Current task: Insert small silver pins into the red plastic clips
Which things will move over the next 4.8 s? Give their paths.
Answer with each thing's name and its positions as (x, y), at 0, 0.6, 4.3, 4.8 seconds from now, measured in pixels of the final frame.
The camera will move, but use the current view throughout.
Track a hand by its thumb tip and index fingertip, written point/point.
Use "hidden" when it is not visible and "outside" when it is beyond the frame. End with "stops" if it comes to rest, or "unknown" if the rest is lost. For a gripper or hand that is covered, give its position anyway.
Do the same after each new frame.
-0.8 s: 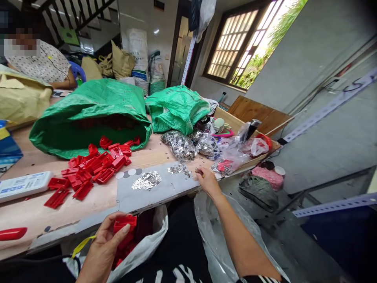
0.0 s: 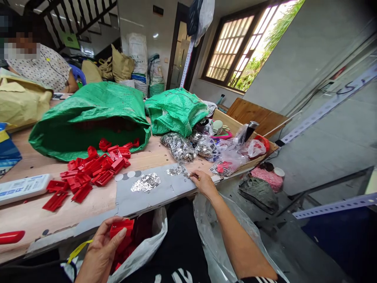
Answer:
red plastic clip: (122, 228) (123, 229) (125, 228) (118, 220)
small silver pin: hidden hidden (197, 167) (185, 173)
left hand: (130, 228)/(122, 218) (130, 229)/(123, 219) (131, 231)/(122, 218) (123, 223)/(115, 212)
right hand: (192, 178)/(190, 177) (202, 173)/(200, 172) (198, 167)/(198, 165) (186, 173)/(186, 172)

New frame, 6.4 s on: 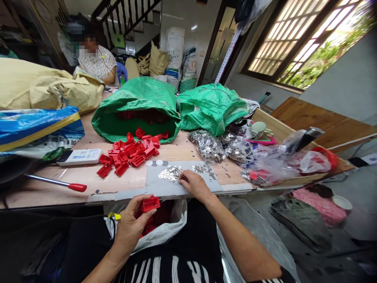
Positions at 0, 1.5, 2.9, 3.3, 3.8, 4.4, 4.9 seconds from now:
red plastic clip: (151, 204) (153, 200) (149, 189) (151, 190) stops
small yellow-handled pick tool: hidden (171, 192) (163, 191) (161, 193) hidden hidden hidden
left hand: (154, 208)/(150, 197) (156, 205)/(154, 192) (153, 194)/(153, 182) (155, 195)/(158, 182) (155, 194)/(158, 184) (154, 196)/(156, 187) (154, 197)/(158, 185)
right hand: (181, 181)/(180, 181) (163, 197)/(163, 194) (164, 194)/(160, 190) (164, 194)/(160, 194) (163, 196)/(158, 197) (163, 196)/(159, 196) (161, 195)/(156, 195)

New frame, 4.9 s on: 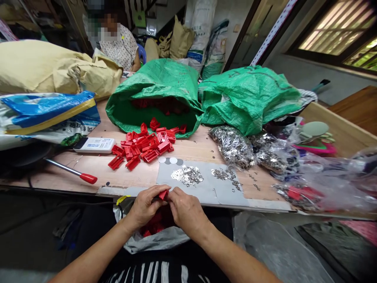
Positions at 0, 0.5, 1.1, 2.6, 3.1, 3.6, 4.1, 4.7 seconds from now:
red plastic clip: (163, 194) (152, 199) (155, 208) hidden hidden hidden hidden hidden
red plastic clip: hidden hidden hidden hidden hidden (149, 181) (149, 215) (160, 218)
small yellow-handled pick tool: hidden (179, 199) hidden hidden hidden hidden (165, 226) hidden
left hand: (164, 200)/(170, 187) (157, 199)/(155, 195) (152, 197)/(158, 201) (149, 223)/(150, 216) (149, 223)/(150, 217) (150, 222)/(151, 211) (155, 224)/(153, 205) (160, 219)/(159, 206)
right hand: (172, 200)/(166, 198) (179, 203)/(172, 196) (165, 215)/(158, 200) (163, 188)/(161, 178) (154, 169)/(150, 164) (153, 195)/(146, 190) (157, 237)/(148, 226) (223, 184)/(220, 182)

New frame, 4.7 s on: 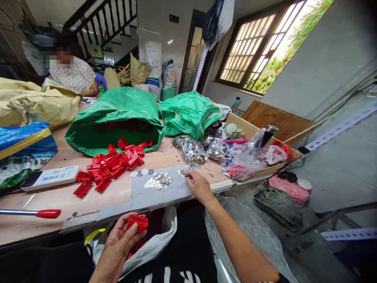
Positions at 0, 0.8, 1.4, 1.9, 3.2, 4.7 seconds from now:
red plastic clip: (138, 223) (138, 223) (135, 210) (134, 214) stops
small yellow-handled pick tool: hidden hidden (168, 187) (149, 204) (151, 201) hidden
left hand: (137, 222)/(136, 214) (141, 222)/(136, 215) (140, 213)/(135, 202) (139, 218)/(136, 204) (136, 219)/(134, 206) (138, 216)/(134, 207)
right hand: (186, 178)/(184, 178) (182, 170)/(182, 170) (161, 188)/(162, 188) (144, 207)/(142, 210) (146, 208)/(147, 212) (154, 186)/(152, 187)

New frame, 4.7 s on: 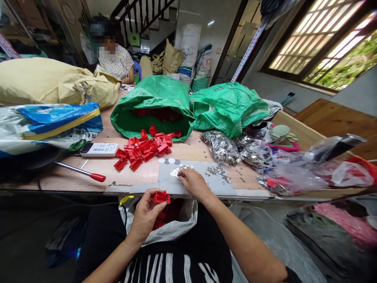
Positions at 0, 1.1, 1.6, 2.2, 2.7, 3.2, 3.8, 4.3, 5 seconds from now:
red plastic clip: (161, 197) (160, 188) (165, 186) (166, 187) (164, 189) (165, 189) (166, 193) (165, 188) (166, 187)
small yellow-handled pick tool: hidden hidden (181, 182) (183, 182) (182, 185) (184, 187) (180, 200) hidden hidden
left hand: (166, 201)/(163, 192) (165, 191)/(161, 184) (173, 192)/(168, 180) (172, 192)/(170, 177) (168, 196)/(167, 180) (169, 195)/(166, 178) (168, 198)/(168, 181) (169, 195)/(168, 183) (168, 192)/(173, 182)
right hand: (180, 178)/(178, 177) (174, 169)/(175, 170) (170, 183)/(174, 187) (171, 184)/(175, 185) (171, 188)/(174, 188) (175, 186)/(177, 190) (175, 202)/(171, 202) (182, 192)/(176, 188) (178, 193)/(174, 193)

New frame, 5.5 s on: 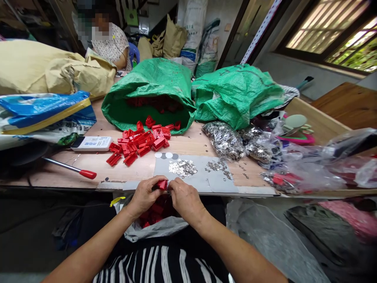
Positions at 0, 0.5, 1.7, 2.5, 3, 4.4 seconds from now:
red plastic clip: (162, 185) (162, 186) (156, 187) (158, 194) (160, 195) hidden
left hand: (163, 189)/(168, 181) (164, 192)/(168, 182) (163, 190)/(161, 180) (154, 188)/(158, 188) (156, 189)/(159, 189) (151, 204)/(149, 200)
right hand: (173, 189)/(169, 190) (174, 191)/(170, 191) (174, 191)/(169, 188) (167, 199)/(161, 189) (168, 191)/(161, 191) (153, 155)/(151, 144)

